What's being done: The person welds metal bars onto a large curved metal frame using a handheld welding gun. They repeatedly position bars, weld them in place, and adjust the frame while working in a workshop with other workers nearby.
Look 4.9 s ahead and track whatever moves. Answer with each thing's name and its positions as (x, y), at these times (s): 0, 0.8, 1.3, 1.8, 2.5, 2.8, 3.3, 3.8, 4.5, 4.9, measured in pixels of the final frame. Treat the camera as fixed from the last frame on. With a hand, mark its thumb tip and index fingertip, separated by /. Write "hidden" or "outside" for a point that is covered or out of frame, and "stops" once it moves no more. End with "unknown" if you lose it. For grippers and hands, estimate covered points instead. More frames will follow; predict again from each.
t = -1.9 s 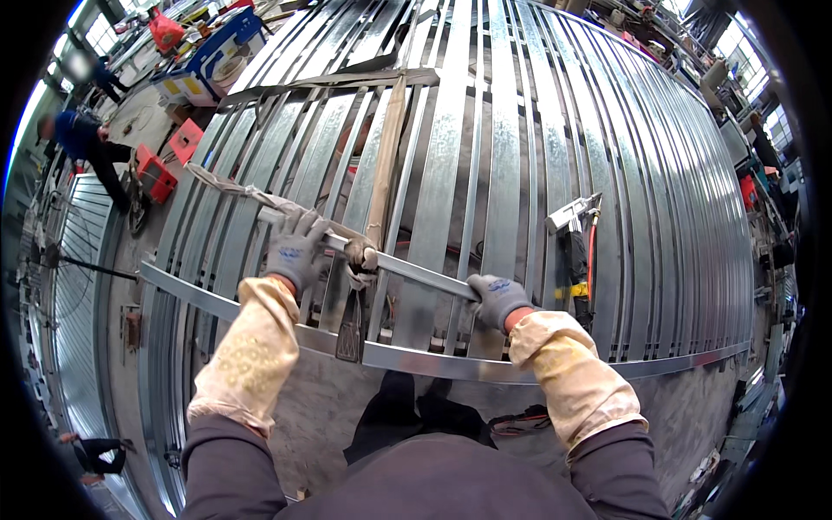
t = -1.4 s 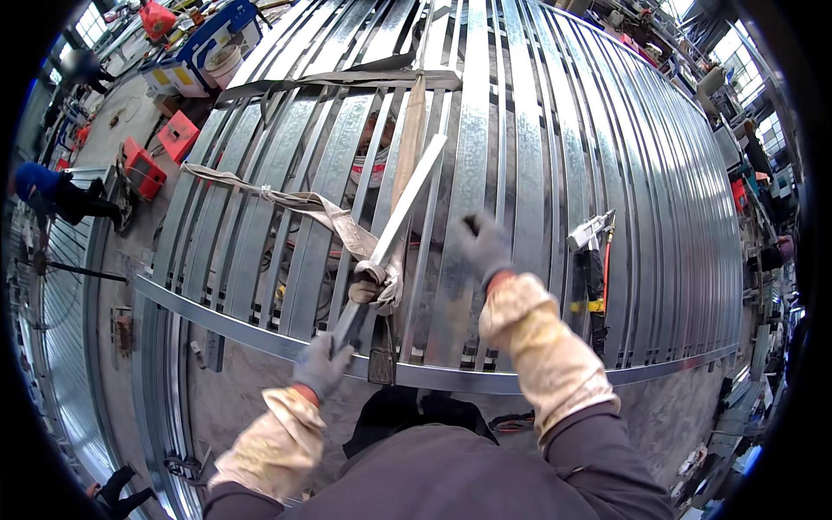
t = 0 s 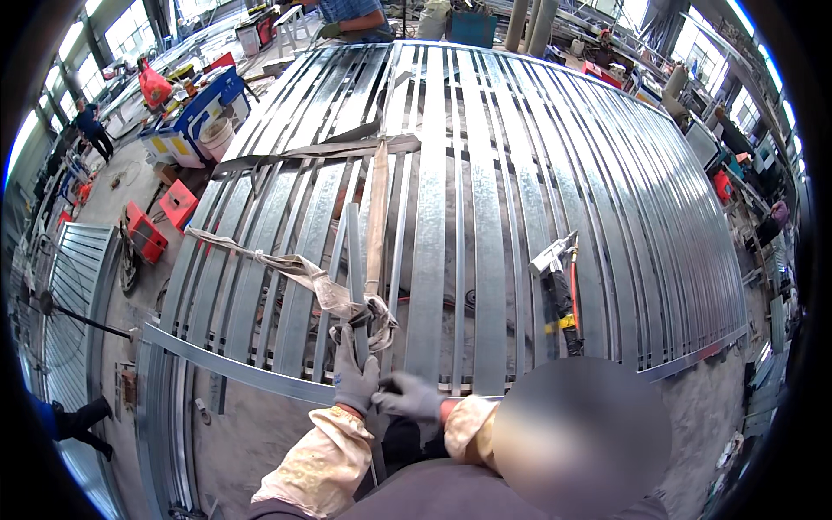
straight square metal bar: (360, 325) (414, 370) (565, 381) (478, 306) (372, 254) (428, 215) outside (630, 76) (411, 343) (476, 400)
long grey-brown knotted strap: (286, 265) (300, 268) (315, 266) (235, 348) (294, 354) (252, 272) (272, 196) (222, 322) (315, 481) (358, 434)
flat beige webbing strap: (377, 208) (377, 208) (377, 208) (377, 208) (377, 208) (388, 195) (397, 117) (391, 24) hidden hidden
left hand: (375, 360)/(348, 327) (361, 324)/(362, 305) (369, 317)/(370, 290) (284, 416)/(276, 400) (308, 479)/(302, 472) (284, 293)/(283, 279) (271, 204)/(265, 200) (167, 336)/(151, 314) outside (330, 477)/(327, 470)
right hand: (378, 389)/(381, 381) (499, 447)/(501, 435) (538, 483)/(543, 479) (481, 406)/(488, 396) (395, 330)/(407, 318) (427, 328)/(432, 316) outside (591, 139)/(590, 134) (512, 419)/(515, 410) (553, 453)/(555, 444)

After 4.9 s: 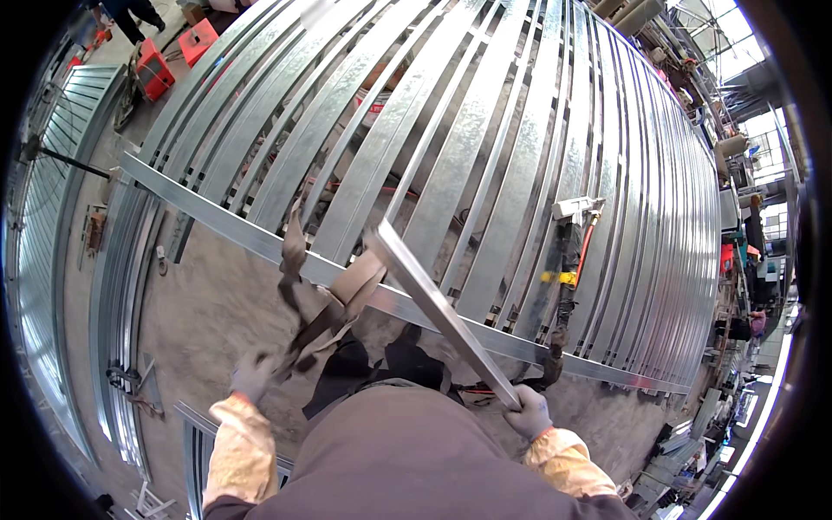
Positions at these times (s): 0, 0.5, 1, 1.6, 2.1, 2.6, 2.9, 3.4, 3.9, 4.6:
straight square metal bar: (449, 320) (452, 390) hidden hidden hidden hidden hidden hidden hidden hidden
long grey-brown knotted strap: (316, 318) (312, 259) (291, 291) (243, 313) (323, 303) hidden hidden hidden hidden hidden
silver handheld welding gun with cable: (573, 225) (573, 225) (573, 225) (573, 225) (573, 225) (571, 218) (632, 251) (613, 162) hidden outside
left hand: (272, 360)/(270, 352) (381, 261)/(374, 248) (250, 230)/(247, 212) (204, 320)/(198, 306) (322, 303)/(318, 284) (287, 345)/(279, 328) (239, 289)/(236, 275) (176, 204)/(176, 201) (190, 185)/(227, 56) (249, 234)/(279, 196)
right hand: (505, 407)/(510, 398) (488, 444)/(495, 438) (451, 353)/(454, 338) (464, 393)/(469, 384) (567, 283)/(587, 269) (555, 250)/(582, 218) (612, 278)/(634, 267) (367, 266)/(379, 257) unknown

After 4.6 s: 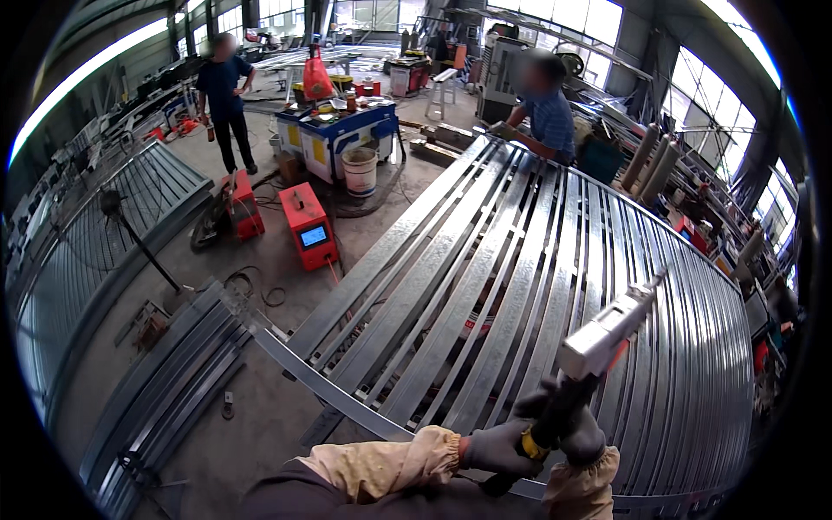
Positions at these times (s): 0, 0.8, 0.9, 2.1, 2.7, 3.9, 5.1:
silver handheld welding gun with cable: (598, 348) (310, 256) (362, 259) (444, 169) (379, 250) (314, 310) (312, 311)
left hand: (534, 468)/(546, 446) (518, 425)/(525, 404) (499, 436)/(506, 420) (378, 397)/(383, 375) (263, 347)/(257, 336) unknown
right hand: (560, 438)/(544, 380) (364, 362)/(374, 305) (371, 340)/(380, 312) (441, 191)/(440, 195) (399, 267)/(398, 266) (329, 328)/(327, 328) (327, 333)/(330, 337)

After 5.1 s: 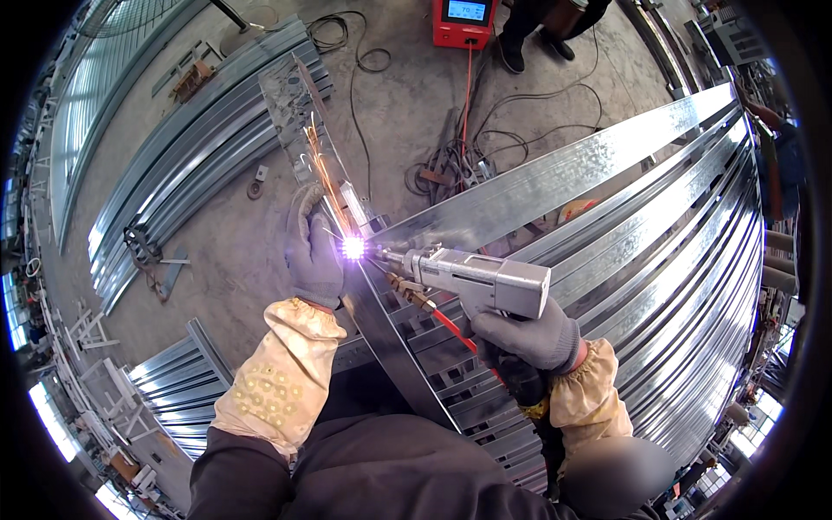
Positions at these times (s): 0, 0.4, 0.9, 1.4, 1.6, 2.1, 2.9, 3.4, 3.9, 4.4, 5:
silver handheld welding gun with cable: (478, 287) (480, 289) (481, 293) (483, 297) (484, 299) (485, 305) (488, 311) (490, 316) (493, 320) (493, 325) (494, 330)
right hand: (475, 323)/(469, 305) (476, 326)/(471, 312) (476, 331)/(470, 317) (477, 338)/(474, 323) (477, 339)/(473, 319) (478, 343)/(476, 336) (482, 348)/(477, 334) (485, 353)/(480, 334) (485, 362)/(481, 334) (487, 366)/(481, 335) (488, 371)/(480, 338)

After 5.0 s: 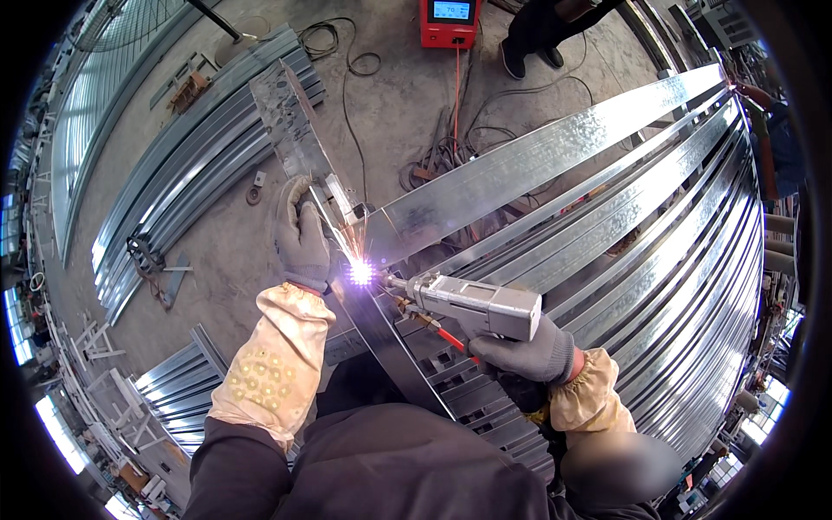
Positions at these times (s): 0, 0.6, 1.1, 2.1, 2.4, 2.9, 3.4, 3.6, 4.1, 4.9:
silver handheld welding gun with cable: (477, 308) (480, 313) (487, 316) outside hidden hidden (332, 295) (356, 237) (378, 214) (373, 196)
left hand: (305, 208)/(308, 184) (305, 207)/(306, 182) (309, 207)/(308, 182) (421, 377)/(410, 317) outside unknown

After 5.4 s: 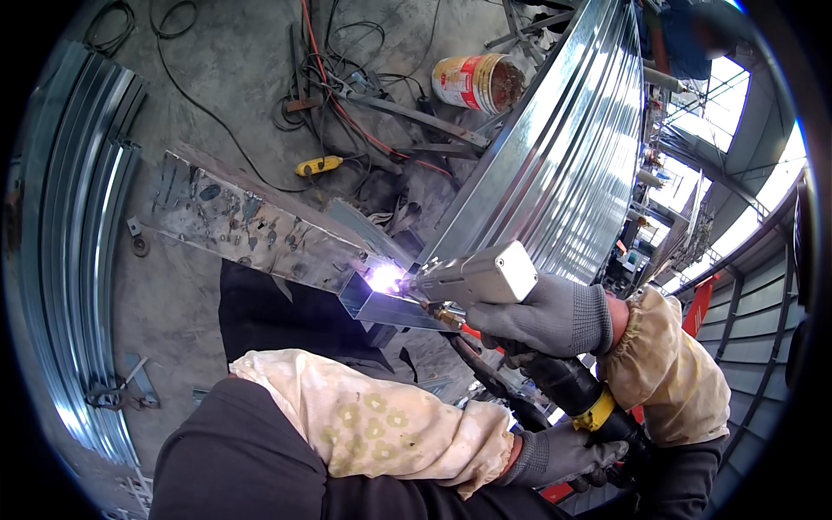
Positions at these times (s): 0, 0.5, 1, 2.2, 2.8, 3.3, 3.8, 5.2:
silver handheld welding gun with cable: (477, 282) (478, 282) (481, 285) (551, 306) (598, 418) hidden hidden (518, 269)
left hand: (623, 449)/(620, 461) (628, 446)/(622, 456) (632, 444)/(621, 454) (590, 455)/(584, 447) (497, 418)/(500, 397) (451, 336)/(463, 321) (406, 311)/(373, 306) (491, 223)/(493, 217)
right hand: (469, 318)/(463, 316) (474, 318)/(461, 310) (476, 319)/(469, 321) (557, 370)/(545, 340) (587, 430)/(579, 413) unknown

